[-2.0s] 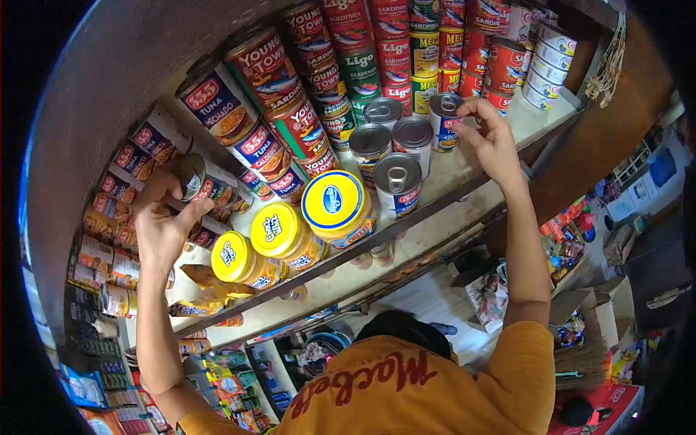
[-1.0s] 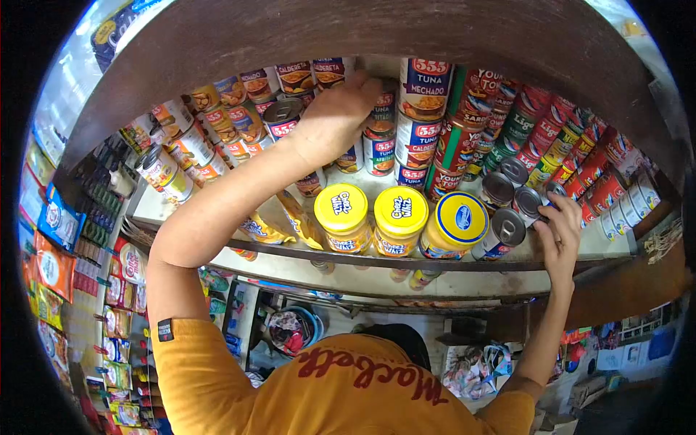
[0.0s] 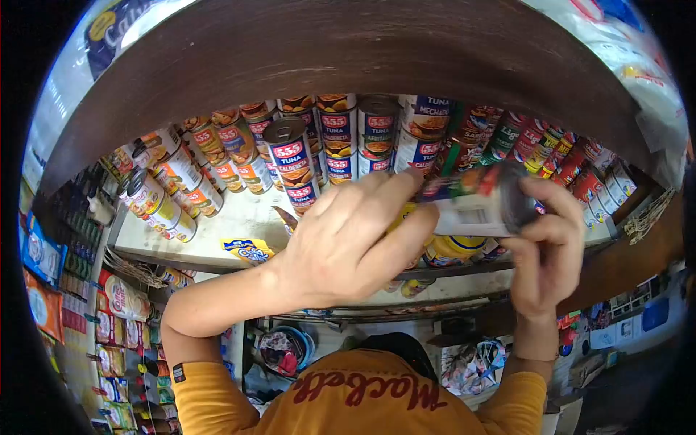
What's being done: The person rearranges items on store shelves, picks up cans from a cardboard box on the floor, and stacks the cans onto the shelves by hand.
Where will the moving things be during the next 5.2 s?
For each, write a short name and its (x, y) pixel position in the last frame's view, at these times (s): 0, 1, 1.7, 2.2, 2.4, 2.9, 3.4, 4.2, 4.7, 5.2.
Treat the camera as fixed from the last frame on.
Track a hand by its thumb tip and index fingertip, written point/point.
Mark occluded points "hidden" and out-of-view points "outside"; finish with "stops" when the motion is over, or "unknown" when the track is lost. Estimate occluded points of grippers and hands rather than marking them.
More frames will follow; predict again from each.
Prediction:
555 Tuna Afritada can: (473, 201) (375, 97) (376, 98) hidden hidden hidden (364, 90) stops
555 Tuna Mechado can: (428, 113) (428, 113) (428, 113) (432, 105) (438, 98) (338, 109) (194, 164) (257, 201) (259, 200) (263, 198)
555 Tuna Caldereta can: (420, 153) (420, 153) (420, 153) (420, 153) (420, 153) (420, 153) (408, 144) (334, 194) stops
left hand: (411, 242)/(413, 210) (368, 107)/(367, 80) (364, 88)/(379, 66) (422, 129)/(403, 84) (455, 127)/(428, 75) (354, 119)/(336, 70) (205, 186)/(176, 123) (262, 222)/(259, 180) (264, 213)/(268, 161) (283, 206)/(279, 176)
right hand: (503, 237)/(523, 228) (387, 67)/(379, 45) (392, 54)/(380, 33) (485, 126)/(470, 97) (470, 148)/(462, 126) (449, 149)/(440, 135) (425, 154)/(434, 143) (334, 191)/(334, 175) (408, 166)/(406, 149) (390, 182)/(400, 161)

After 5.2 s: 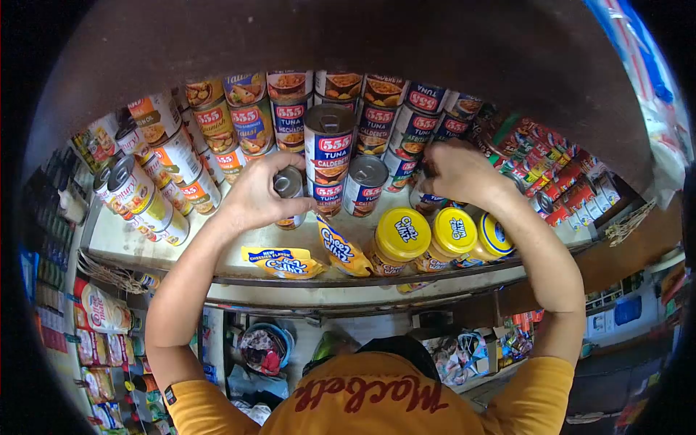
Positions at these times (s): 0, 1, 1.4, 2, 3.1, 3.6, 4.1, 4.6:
555 Tuna Mechado can: (288, 196) (290, 195) (292, 197) (239, 199) (289, 188) stops
555 Tuna Mechado can: (432, 191) (456, 164) (437, 150) (369, 161) (187, 246) (279, 240) (357, 305) (442, 312)
left hand: (311, 205)/(302, 171) (310, 205)/(303, 169) (311, 207)/(302, 168) (247, 224)/(228, 178) (205, 270)/(141, 232) (320, 290)/(293, 266) (380, 364)/(417, 393) (451, 355)/(485, 329)
right hand: (425, 184)/(433, 163) (461, 129)/(482, 128) (442, 131)/(463, 111) (377, 173)/(395, 114) (296, 195)/(276, 187) (536, 197)/(537, 184) (532, 233)/(534, 225) (452, 333)/(468, 277)

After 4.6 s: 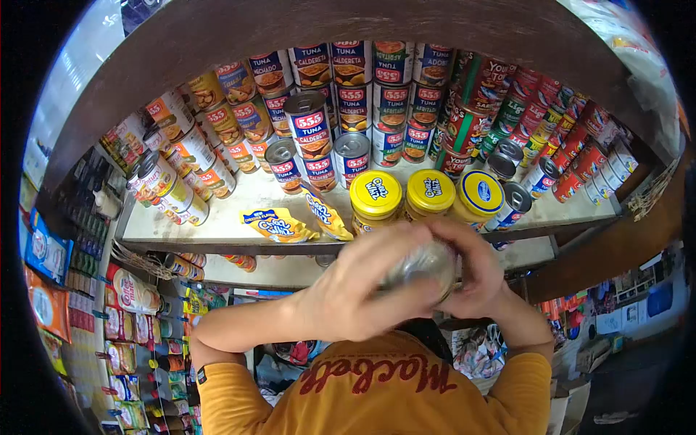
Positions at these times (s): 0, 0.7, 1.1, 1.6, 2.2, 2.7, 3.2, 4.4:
555 Tuna Mechado can: (419, 272) (425, 259) (440, 277) (482, 275) (525, 189) (446, 138) (417, 119) (304, 309)
left hand: (417, 313)/(431, 273) (416, 300)/(407, 210) (416, 314)/(444, 301) (424, 315)/(465, 316) (388, 329)/(410, 314) (248, 207)/(236, 183) (239, 182)/(232, 159) (295, 330)/(278, 258)
right hand: (420, 289)/(424, 224) (458, 259)/(419, 215) (450, 305)/(453, 236) (473, 305)/(478, 248) (511, 237)/(562, 239) (454, 170)/(484, 136) (413, 137)/(424, 100) (360, 166)/(365, 151)

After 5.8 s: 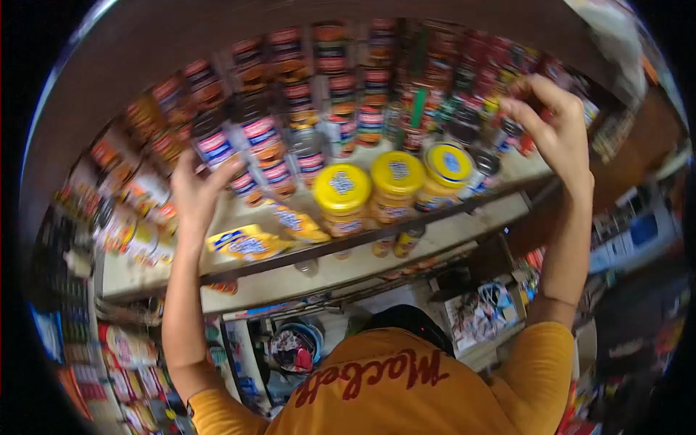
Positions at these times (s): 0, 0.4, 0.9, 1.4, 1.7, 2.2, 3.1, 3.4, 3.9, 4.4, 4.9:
555 Tuna Adobo can: (506, 135) (506, 135) (503, 138) (533, 116) (533, 138) (520, 146) stops
555 Tuna Adobo can: (461, 135) (461, 135) (461, 135) (461, 135) (461, 135) (461, 135) (461, 135) (463, 139) (489, 111) (378, 183) (264, 201)
left hand: (237, 164)/(219, 145) (239, 176)/(220, 148) (248, 176)/(222, 143) (182, 202)/(164, 183) (351, 288)/(362, 273) (349, 268)/(370, 255) (387, 233)/(406, 204) (397, 230)/(415, 201) (395, 238)/(400, 193) (395, 232)/(348, 145) (282, 240)/(213, 194)
right hand: (508, 104)/(515, 95) (531, 147)/(531, 124) (507, 150)/(504, 122) (537, 134)/(539, 94) (543, 169)/(556, 111) (520, 161)/(522, 129) (503, 144)/(494, 119) (479, 148)/(455, 124) (522, 125)/(521, 68) (447, 178)/(447, 144) (392, 32)/(382, 13)

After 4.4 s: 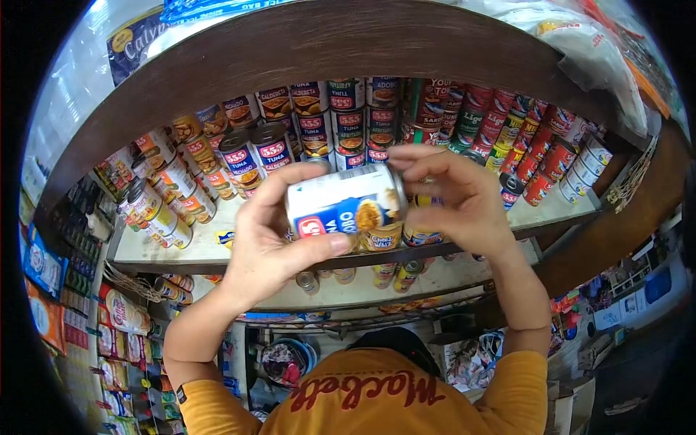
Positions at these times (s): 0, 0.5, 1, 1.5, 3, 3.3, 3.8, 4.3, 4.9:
555 Tuna Adobo can: (346, 207) (258, 206) (241, 233) (263, 240) (498, 209) (497, 208) (499, 207) hidden hidden
555 Tuna Adobo can: (383, 91) (378, 87) (384, 81) (477, 140) (532, 189) (532, 189) (532, 189) hidden hidden
555 Tuna Afritada can: hidden hidden hidden hidden (477, 174) (477, 174) (470, 172) (458, 169) (223, 177)
left hand: (346, 246)/(324, 173) (266, 239)/(220, 192) (260, 262)/(204, 184) (288, 277)/(223, 205) (487, 175)/(478, 158) (476, 172)/(479, 165) (486, 178)/(496, 168) (489, 241)/(499, 216) (208, 210)/(199, 178)
right hand: (410, 211)/(409, 180) (387, 78)/(377, 61) (386, 60)/(383, 40) (495, 164)/(515, 157) (508, 213)/(513, 206) (511, 211)/(514, 205) (512, 206)/(512, 203) (479, 198)/(489, 156) (337, 88)/(348, 55)

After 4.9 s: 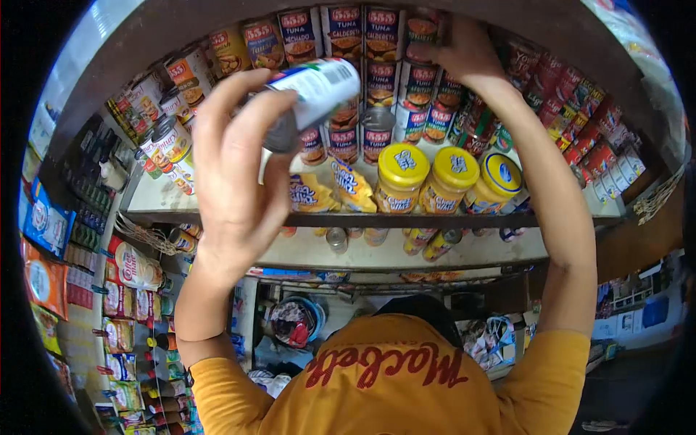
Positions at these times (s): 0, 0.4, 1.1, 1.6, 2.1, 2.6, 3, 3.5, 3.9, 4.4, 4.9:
555 Tuna Afritada can: (425, 37) (432, 24) (418, 42) (420, 44) (424, 38) stops
555 Tuna Afritada can: (309, 100) (253, 140) (259, 145) (299, 126) (324, 115) (420, 122) (421, 133) (413, 137) (413, 137) hidden hidden
555 Tuna Afritada can: (449, 90) (449, 90) (449, 90) (449, 90) (449, 90) (453, 89) (458, 98) (423, 96) stops
555 Tuna Afritada can: (438, 123) (438, 123) (438, 123) (438, 123) (438, 123) (438, 123) (438, 123) (438, 123) (440, 127) (445, 127) (443, 139)
left hand: (273, 142)/(286, 92) (238, 181)/(240, 137) (245, 190)/(250, 147) (274, 171)/(287, 119) (297, 150)/(311, 96) (413, 128)/(427, 100) (406, 132)/(425, 113) (424, 119)/(409, 66) (414, 127)/(406, 60) (406, 134)/(402, 66) (414, 136)/(407, 79)
right hand: (419, 40)/(433, 11) (418, 40)/(432, 14) (445, 48)/(410, 24) (443, 50)/(430, 22) (460, 66)/(460, 62) (466, 76)/(463, 69) (481, 85)/(473, 73) (458, 88)/(445, 69) (458, 117)/(457, 114) (454, 122)/(451, 121) (464, 131)/(452, 119)

